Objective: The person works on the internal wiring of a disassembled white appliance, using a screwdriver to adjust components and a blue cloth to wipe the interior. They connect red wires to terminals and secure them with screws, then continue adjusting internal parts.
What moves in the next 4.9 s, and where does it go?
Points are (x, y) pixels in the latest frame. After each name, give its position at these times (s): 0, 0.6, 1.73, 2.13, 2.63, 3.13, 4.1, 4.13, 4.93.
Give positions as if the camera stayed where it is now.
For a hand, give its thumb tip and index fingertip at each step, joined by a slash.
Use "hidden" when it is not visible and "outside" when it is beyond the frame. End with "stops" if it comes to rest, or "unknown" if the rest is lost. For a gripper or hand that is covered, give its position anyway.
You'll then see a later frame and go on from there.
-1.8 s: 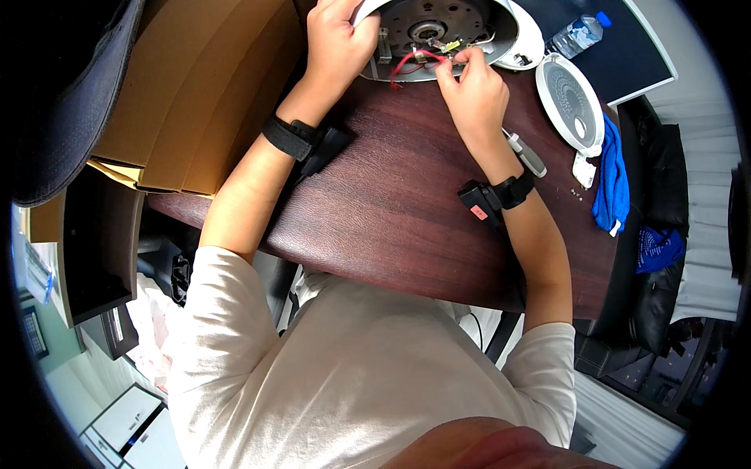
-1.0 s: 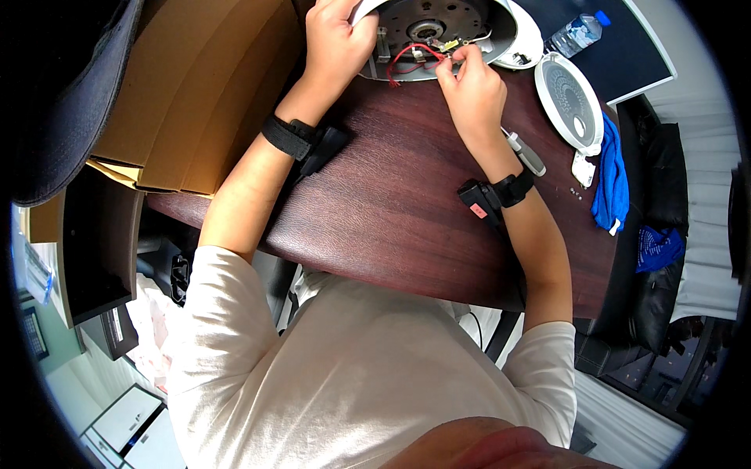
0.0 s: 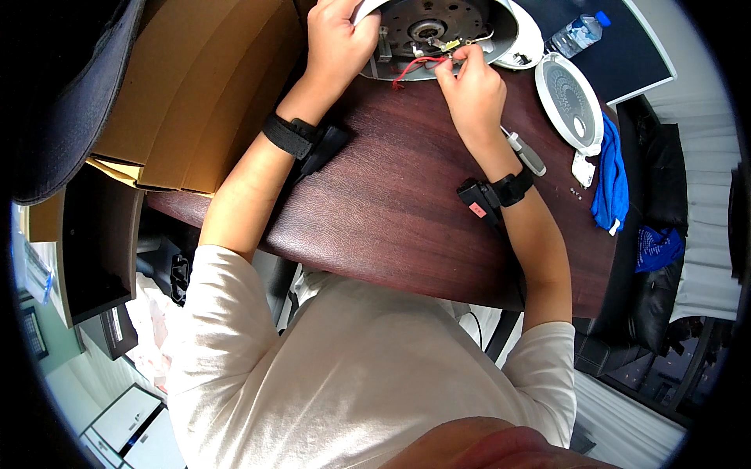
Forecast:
thick red wire with terminals: (417, 60) (412, 47) (410, 45) (416, 56) (426, 130) (418, 163) stops
small metal screw: hidden hidden hidden hidden (464, 78) (537, 164) (566, 207) (571, 203) (585, 216)
right hand: (446, 60)/(459, 57) (446, 59)/(459, 58) (446, 59)/(459, 59) (447, 62)/(460, 61) (460, 80)/(472, 82) (538, 166)/(545, 168) (565, 210)/(571, 211) (568, 207)/(574, 210) (584, 217)/(585, 216)

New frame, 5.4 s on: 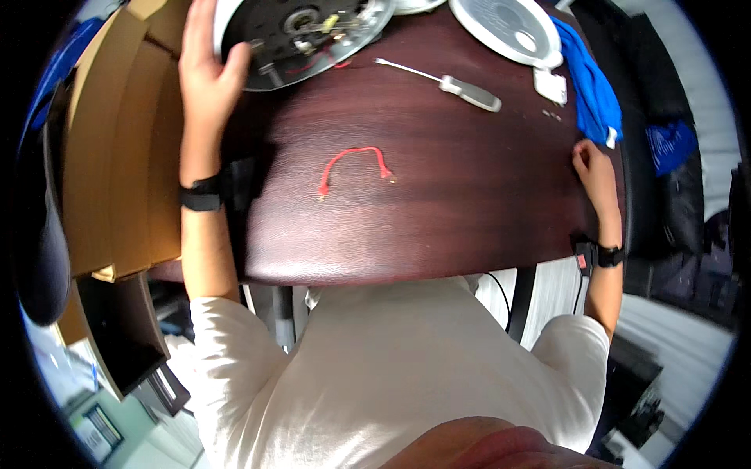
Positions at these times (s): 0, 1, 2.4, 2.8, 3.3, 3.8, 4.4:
white rice cooker body: (300, 28) (309, 11) stops
left hand: (238, 40)/outside (263, 13)/outside (248, 18)/outside (254, 14)/outside (257, 15)/outside (256, 14)/outside (270, 7)/outside
right hand: (577, 151)/(579, 149) (392, 58)/(405, 52) (369, 105)/(377, 97) (360, 122)/(365, 104) (346, 122)/(342, 99) (347, 88)/(363, 90) (375, 53)/(387, 63)

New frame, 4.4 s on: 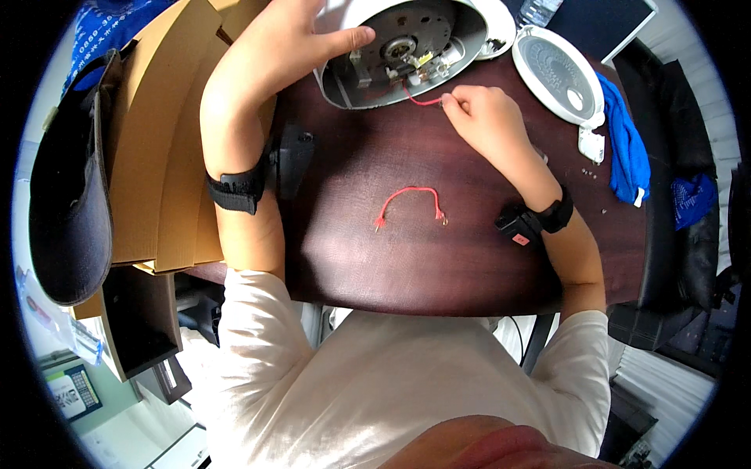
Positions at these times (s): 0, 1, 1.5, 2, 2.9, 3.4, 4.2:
white rice cooker body: (400, 45) (388, 35) stops
gray-handled screwdriver: hidden (509, 158) (460, 110) (460, 109) (459, 108) (480, 100) (467, 101)
left hand: (368, 34)/outside (382, 20)/outside outside outside outside outside (375, 30)/outside
right hand: (446, 96)/(455, 107) (517, 169)/(512, 159) (486, 121)/(457, 131) (484, 121)/(457, 130) (477, 122)/(458, 129) (491, 117)/(501, 102) (478, 110)/(469, 119)

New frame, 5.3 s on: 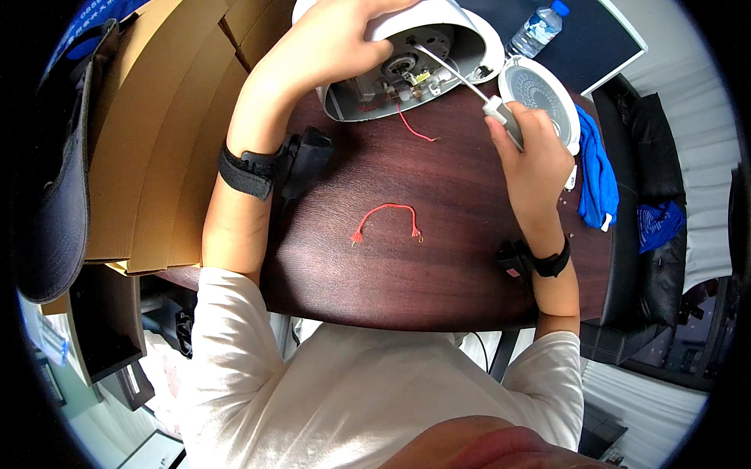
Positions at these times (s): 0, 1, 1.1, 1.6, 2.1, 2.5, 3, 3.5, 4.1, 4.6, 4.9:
gray-handled screwdriver: (494, 108) (499, 91) (492, 92) (460, 121) (472, 112) (505, 84) (454, 122) (454, 129) (488, 111) (502, 99) (506, 95)
right hand: (486, 120)/(507, 109) (492, 102)/(508, 86) (485, 104)/(497, 89) (460, 123)/(446, 138) (461, 122)/(470, 127) (495, 98)/(516, 82) (455, 121)/(441, 146) (464, 122)/(441, 157) (475, 122)/(493, 116) (490, 112)/(511, 100) (494, 105)/(517, 92)

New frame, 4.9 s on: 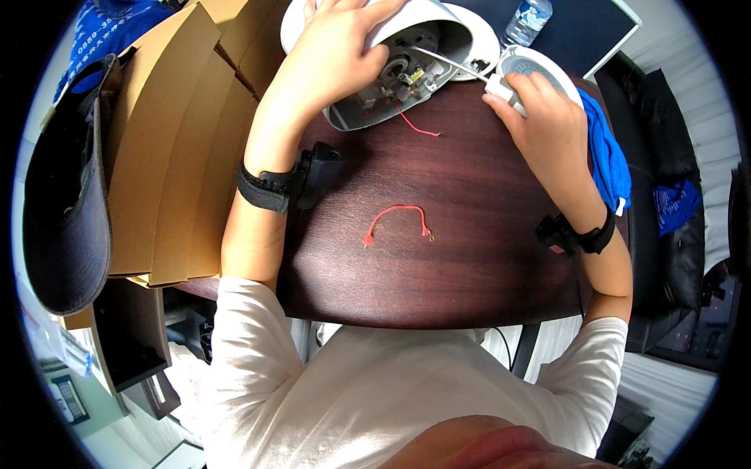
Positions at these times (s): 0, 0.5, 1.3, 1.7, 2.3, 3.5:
gray-handled screwdriver: (496, 87) (477, 107) (489, 91) (479, 98) (461, 116) (506, 166)
right hand: (489, 99)/(510, 83) (468, 112)/(473, 130) (474, 104)/(496, 91) (467, 106)/(477, 101) (459, 112)/(449, 135) (597, 155)/(621, 135)

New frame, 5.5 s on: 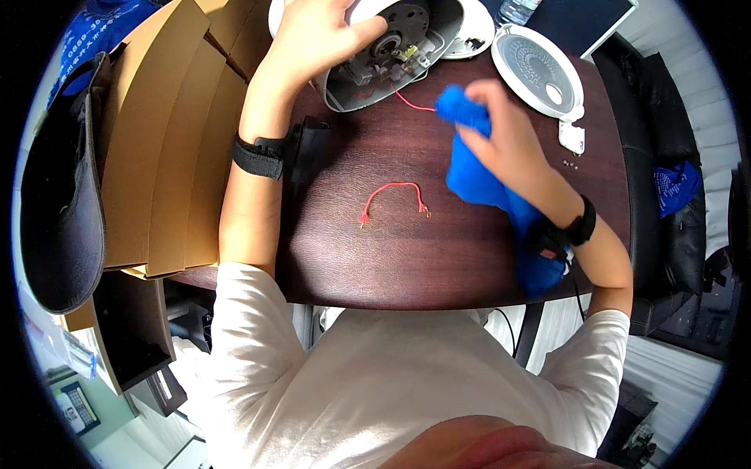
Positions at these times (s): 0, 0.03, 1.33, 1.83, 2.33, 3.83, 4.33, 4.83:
white rice cooker body: (373, 42) (372, 42) (373, 23) (378, 26) (375, 28) (375, 34) stops
blue cloth: (499, 182) (488, 167) (464, 154) (460, 157) (452, 159) (457, 175) (449, 168) (442, 170)
left hand: (377, 23)/outside (378, 22)/outside (391, 8)/outside stops
right hand: (453, 122)/(465, 91) (451, 98)/(467, 68) (368, 57)/(381, 40) (364, 58)/(378, 60) (363, 61)/(358, 77) (371, 104)/(383, 73) (363, 89)/(399, 84) (372, 93)/(401, 92)

